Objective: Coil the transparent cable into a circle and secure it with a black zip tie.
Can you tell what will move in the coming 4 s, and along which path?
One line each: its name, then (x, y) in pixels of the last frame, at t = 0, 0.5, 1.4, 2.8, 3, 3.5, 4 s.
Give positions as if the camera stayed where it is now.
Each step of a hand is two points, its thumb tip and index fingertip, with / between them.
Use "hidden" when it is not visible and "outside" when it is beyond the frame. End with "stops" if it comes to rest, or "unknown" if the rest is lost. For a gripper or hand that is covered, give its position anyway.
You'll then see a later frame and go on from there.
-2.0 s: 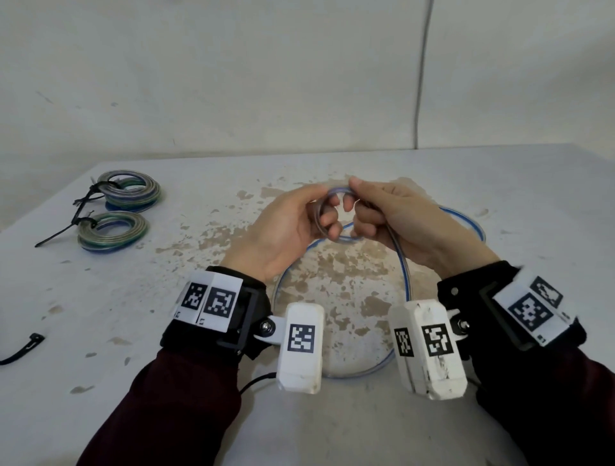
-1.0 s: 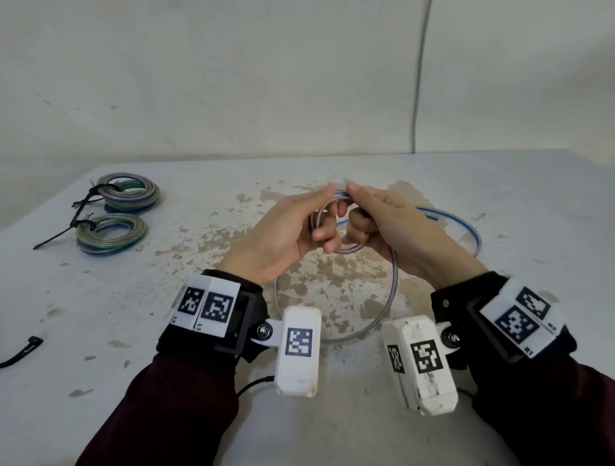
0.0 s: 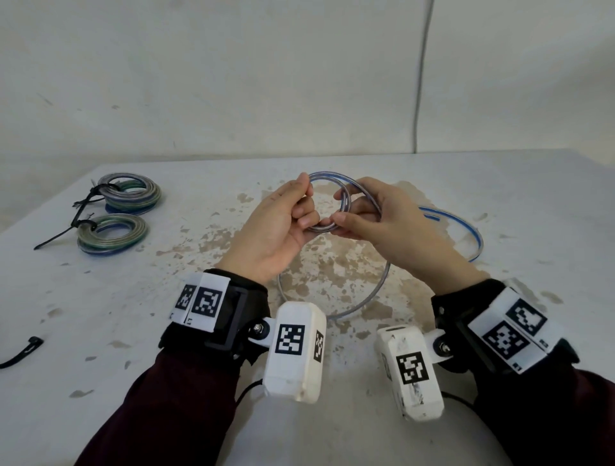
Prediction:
transparent cable with blue core: (328, 203) (326, 200) (346, 215) (335, 218) (331, 207) (334, 205) (344, 223)
left hand: (304, 174)/(310, 194) (301, 174)/(307, 193) (331, 200)/(351, 209) (325, 188)/(329, 213) (312, 178)/(321, 203) (319, 177)/(324, 203) (333, 191)/(320, 223)
right hand: (334, 214)/(336, 201) (343, 187)/(328, 205) (357, 178)/(353, 204) (353, 185)/(336, 214) (355, 183)/(340, 202) (361, 177)/(341, 203) (352, 187)/(351, 210)

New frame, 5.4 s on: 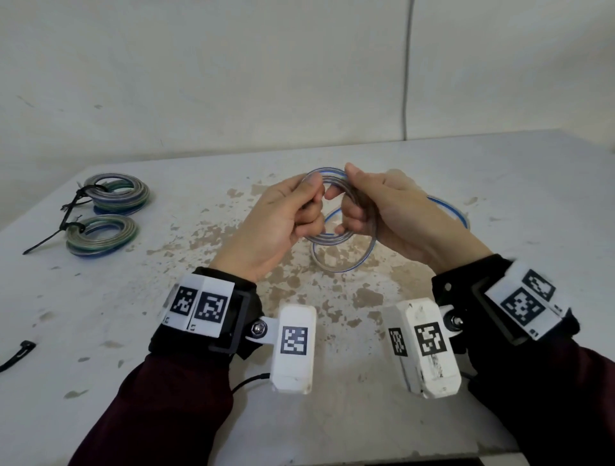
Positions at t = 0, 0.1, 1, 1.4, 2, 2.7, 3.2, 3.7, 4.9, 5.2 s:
transparent cable with blue core: (330, 207) (323, 208) (336, 207) (340, 217) (335, 212) (336, 204) (338, 225) (333, 203) (327, 205) (331, 210)
left hand: (314, 179)/(315, 203) (315, 177)/(312, 202) (314, 172)/(323, 203) (322, 182)/(323, 212) (317, 173)/(322, 207) (320, 176)/(331, 198) (325, 187)/(324, 219) (313, 170)/(318, 205) (299, 171)/(304, 207) (312, 170)/(310, 211)
right hand: (345, 169)/(327, 199) (346, 171)/(325, 197) (344, 164)/(340, 199) (345, 165)/(363, 202) (346, 168)/(336, 202) (352, 161)/(337, 195) (335, 177)/(331, 214) (350, 162)/(336, 203) (350, 162)/(344, 204) (348, 162)/(344, 209)

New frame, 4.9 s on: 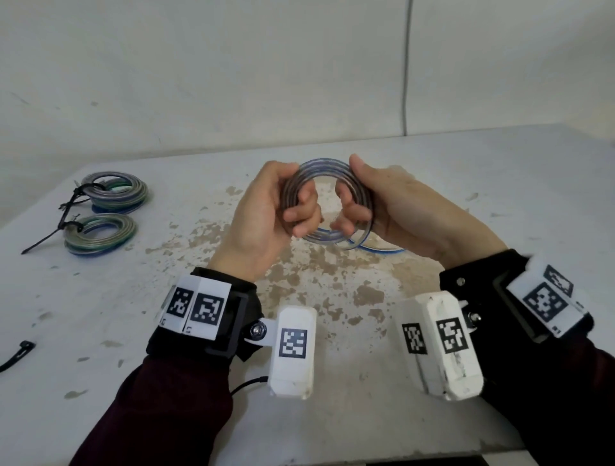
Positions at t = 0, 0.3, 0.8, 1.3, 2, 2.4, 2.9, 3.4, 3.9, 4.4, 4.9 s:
transparent cable with blue core: (327, 202) (330, 206) (325, 205) (327, 199) (333, 211) (330, 217) (329, 202) (338, 211) (335, 217) (326, 199) (333, 210)
left hand: (298, 167)/(304, 204) (311, 166)/(310, 207) (302, 165)/(305, 203) (297, 158)/(307, 199) (309, 168)/(307, 211) (308, 165)/(306, 214) (305, 163)/(316, 199) (312, 168)/(321, 214) (317, 170)/(324, 215) (294, 158)/(310, 193) (308, 167)/(314, 207)
right hand: (350, 158)/(344, 201) (348, 158)/(344, 206) (349, 159)/(333, 199) (347, 152)/(335, 203) (345, 163)/(352, 202) (343, 169)/(333, 208) (348, 158)/(334, 208) (346, 154)/(351, 204) (337, 159)/(339, 211) (358, 149)/(323, 189) (349, 151)/(337, 196)

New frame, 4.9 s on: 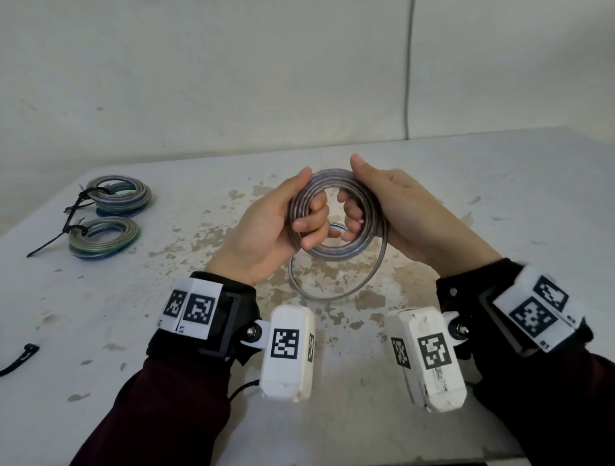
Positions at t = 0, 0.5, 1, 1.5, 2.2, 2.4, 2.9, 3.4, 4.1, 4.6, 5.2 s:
transparent cable with blue core: (334, 214) (330, 216) (322, 204) (320, 200) (324, 201) (333, 222) (330, 217) (329, 198) (341, 225) (324, 195) (330, 208)
left hand: (310, 172)/(316, 212) (309, 169)/(310, 207) (294, 159)/(301, 202) (290, 158)/(301, 200) (287, 160)/(302, 205) (310, 171)/(314, 216) (298, 161)/(312, 207) (286, 157)/(308, 194) (311, 180)/(328, 223) (277, 154)/(297, 194) (297, 166)/(323, 203)
right hand: (351, 157)/(338, 201) (347, 162)/(327, 204) (351, 160)/(326, 201) (353, 158)/(329, 198) (355, 157)/(331, 200) (348, 163)/(343, 210) (352, 159)/(331, 204) (362, 156)/(333, 190) (347, 164)/(334, 207) (357, 162)/(325, 182) (355, 164)/(339, 195)

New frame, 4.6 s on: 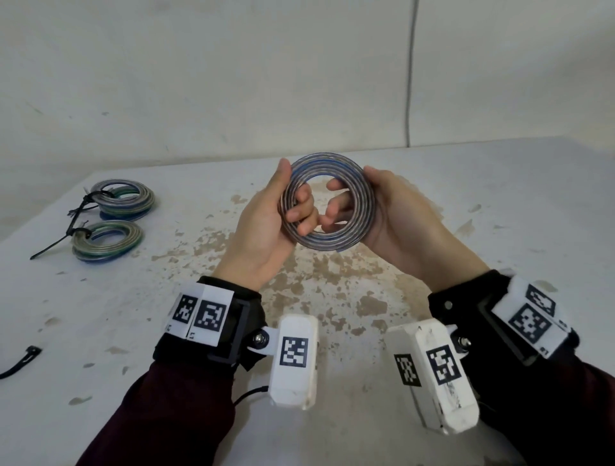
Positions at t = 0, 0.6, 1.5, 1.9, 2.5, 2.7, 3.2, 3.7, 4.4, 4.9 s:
transparent cable with blue core: (328, 202) (333, 215) (317, 230) (305, 221) (125, 275) (123, 280) (212, 225) (356, 235) (347, 250) (355, 251)
black zip tie: (12, 371) (12, 371) (12, 371) (12, 371) (2, 372) (8, 366) (118, 192) (327, 208) (327, 215) (357, 227)
left hand: (282, 161)/(300, 200) (301, 173)/(326, 210) (301, 180)/(302, 193) (285, 172)/(294, 184) (20, 364)/(6, 366) (10, 373)/(3, 368) (131, 205)/(127, 213) (306, 176)/(312, 171) (314, 191)/(315, 196) (354, 199)/(355, 217)
right hand: (360, 170)/(328, 189) (358, 171)/(342, 202) (341, 189)/(315, 207) (337, 185)/(320, 214) (160, 228)/(138, 263) (158, 233)/(136, 267) (237, 180)/(224, 210) (364, 187)/(365, 217) (348, 200)/(352, 230) (359, 200)/(358, 237)

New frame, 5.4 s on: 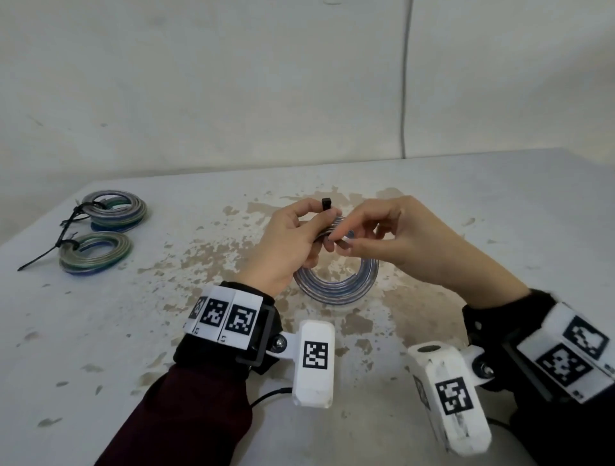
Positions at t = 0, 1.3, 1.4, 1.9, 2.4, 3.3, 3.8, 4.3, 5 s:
transparent cable with blue core: (336, 261) (334, 262) (332, 262) (330, 275) (356, 284) (339, 281) (346, 262) (324, 223) (361, 288)
black zip tie: (327, 221) (352, 228) (352, 228) (354, 233) (379, 220) (363, 208) (348, 207) (296, 191) (375, 212)
left hand: (334, 212)/(335, 217) (340, 208)/(352, 198) (339, 207)/(351, 197) (346, 222)/(362, 225) (364, 224)/(377, 248) (358, 220)/(356, 239) (351, 202)/(358, 220) (293, 181)/(304, 197) (357, 234)/(375, 248)
right hand: (332, 246)/(331, 236) (356, 224)/(360, 243) (355, 223)/(358, 242) (349, 207)/(354, 221) (385, 190)/(395, 197) (353, 209)/(368, 219) (357, 197)/(336, 221) (335, 252)/(326, 226) (361, 216)/(368, 225)

